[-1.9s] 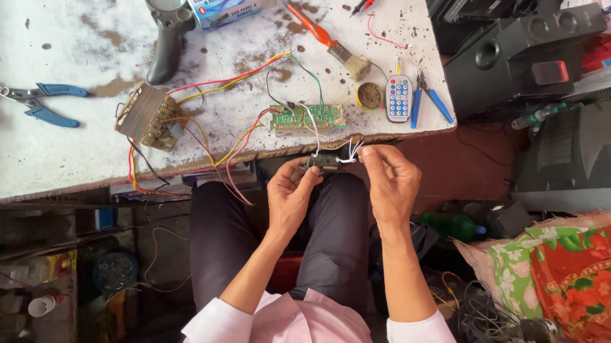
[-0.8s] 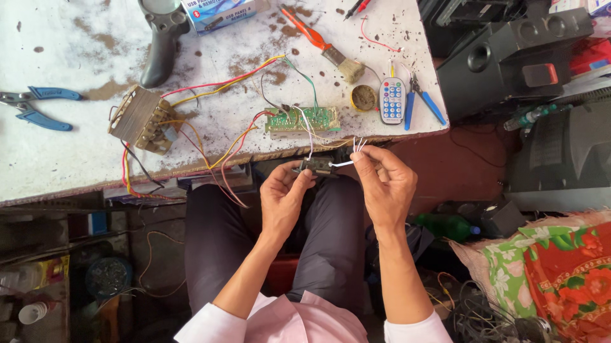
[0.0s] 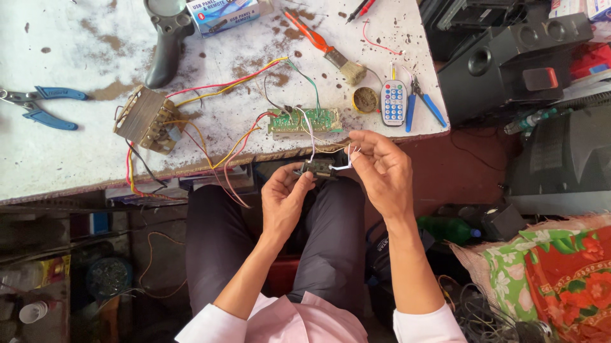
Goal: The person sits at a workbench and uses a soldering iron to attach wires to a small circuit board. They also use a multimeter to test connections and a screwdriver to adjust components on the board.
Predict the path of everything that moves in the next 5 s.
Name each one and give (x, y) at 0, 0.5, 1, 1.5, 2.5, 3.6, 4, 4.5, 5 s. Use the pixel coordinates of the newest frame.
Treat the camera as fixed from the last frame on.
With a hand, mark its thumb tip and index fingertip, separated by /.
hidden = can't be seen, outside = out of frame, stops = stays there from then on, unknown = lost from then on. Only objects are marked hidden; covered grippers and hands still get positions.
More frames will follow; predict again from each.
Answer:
small black USB panel module: (318, 169) (319, 170) (324, 176) (324, 182) (313, 172) (308, 167) hidden hidden hidden
white ribbon cable: (349, 163) (350, 165) (352, 165) (353, 165) (342, 169) (331, 173) (333, 177) (336, 172) (338, 174)
left hand: (307, 175)/(307, 164) (309, 176)/(307, 166) (306, 174)/(308, 172) (307, 176)/(307, 179) (305, 175)/(304, 170) (314, 187)/(307, 174) (324, 178)/(328, 162) (328, 172)/(325, 165) (326, 168)/(327, 167)
right hand: (353, 155)/(352, 134) (364, 160)/(362, 150) (364, 158)/(360, 152) (364, 146)/(361, 148) (348, 152)/(344, 149) (342, 167)/(338, 157) (343, 172)/(342, 157) (332, 174)/(334, 156) (335, 176)/(340, 152)

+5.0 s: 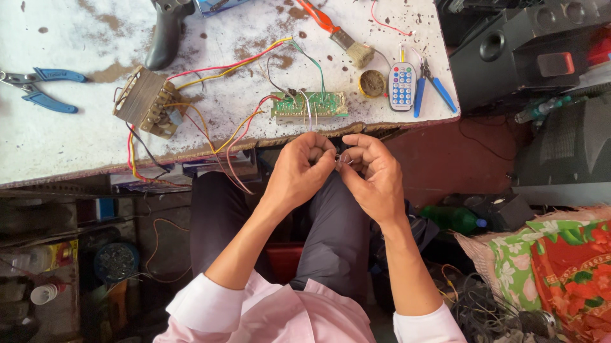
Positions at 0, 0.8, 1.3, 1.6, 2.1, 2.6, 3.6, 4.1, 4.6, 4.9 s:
white ribbon cable: (343, 160) (343, 155) (344, 155) (346, 156) (348, 154) (354, 151) (356, 142) (355, 139) stops
left hand: (331, 154)/(332, 153) (320, 156)/(303, 140) (322, 162)/(316, 149) (318, 161)/(314, 159) (317, 163)/(313, 160) (322, 166)/(314, 162) (334, 158)/(321, 157) (333, 153)/(319, 159) (330, 149)/(320, 150) (330, 149)/(319, 151)
right hand: (340, 163)/(345, 138) (347, 154)/(356, 128) (350, 155)/(357, 128) (354, 152)/(360, 129) (371, 143)/(366, 136) (355, 145)/(369, 129) (368, 108)/(368, 101) (357, 100)/(359, 101) (350, 97)/(350, 98) (346, 97)/(347, 97)

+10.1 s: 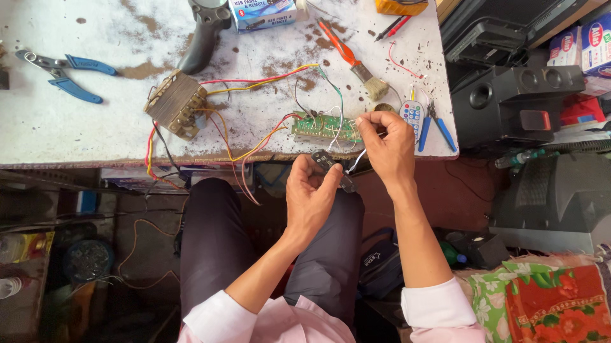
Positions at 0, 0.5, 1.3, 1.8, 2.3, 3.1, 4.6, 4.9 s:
small black USB panel module: (329, 165) (330, 165) (329, 166) (329, 167) (327, 172) (312, 183) (314, 171) (314, 170)
white ribbon cable: (359, 157) (359, 158) (359, 160) (359, 161) (361, 167) (354, 183) (352, 172) (352, 172)
left hand: (339, 165)/(324, 173) (339, 166)/(323, 175) (338, 168)/(326, 172) (338, 168)/(324, 175) (335, 175)/(323, 178) (305, 188)/(303, 177) (302, 193)/(292, 169) (303, 203)/(293, 176)

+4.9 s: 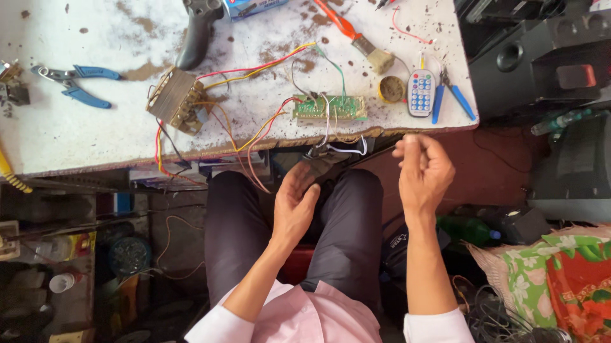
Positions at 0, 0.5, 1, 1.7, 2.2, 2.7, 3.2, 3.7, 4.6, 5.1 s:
red and yellow transformer wires: (258, 70) (258, 70) (258, 70) (258, 70) (258, 70) (258, 70) (258, 70) (299, 49) (220, 80) (211, 76)
thin green wire: (339, 69) (339, 69) (339, 69) (339, 69) (339, 69) (339, 69) (339, 69) (328, 62) hidden hidden
left hand: (316, 188)/(304, 163) (315, 202)/(311, 181) (316, 200)/(313, 183) (311, 205)/(310, 188) (312, 209)/(311, 194) (310, 216)/(314, 217) (317, 218)/(319, 218) (299, 41)/(304, 23) (299, 16)/(298, 5) (290, 5)/(281, 7)
right hand: (410, 138)/(407, 136) (404, 105)/(431, 92) (402, 105)/(429, 93) (406, 105)/(431, 92) (411, 102)/(438, 90) (439, 144)/(430, 146) (433, 194)/(432, 192) (334, 53)/(341, 46) (329, 46)/(337, 48) (299, 65)/(302, 72)

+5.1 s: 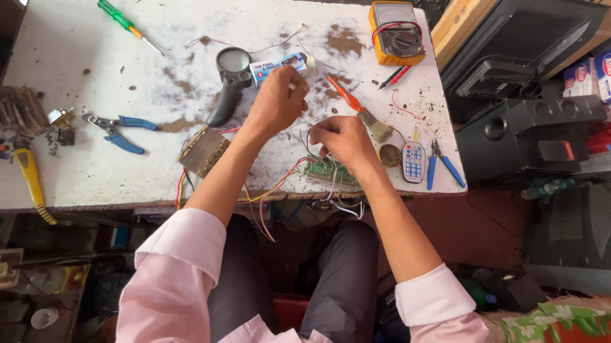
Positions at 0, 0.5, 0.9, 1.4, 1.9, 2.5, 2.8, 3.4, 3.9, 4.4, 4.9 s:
red and yellow transformer wires: (234, 131) (242, 140) (242, 140) (311, 119) (313, 120) (313, 116) (314, 118) (312, 125) (311, 125) (312, 128) (317, 123)
thin black wire: (308, 144) (311, 145) (318, 147) (322, 143) (325, 146) (318, 147) stops
left hand: (308, 84)/(301, 85) (311, 109)/(309, 109) (319, 118)/(311, 120) (318, 129)/(304, 129) (320, 140)/(308, 138) (316, 135)/(313, 135) (317, 138)/(318, 136) (315, 134)/(314, 130) (317, 133)/(313, 129) (315, 131)/(312, 123) (312, 116)/(313, 102)
right hand: (311, 130)/(313, 135) (319, 124)/(320, 131) (330, 129)/(329, 123) (329, 128)/(331, 125) (326, 131)/(331, 135) (336, 127)/(333, 118) (335, 143)/(325, 129) (329, 131)/(332, 141) (334, 141)/(329, 130) (330, 128)/(332, 136) (330, 127)/(335, 129)

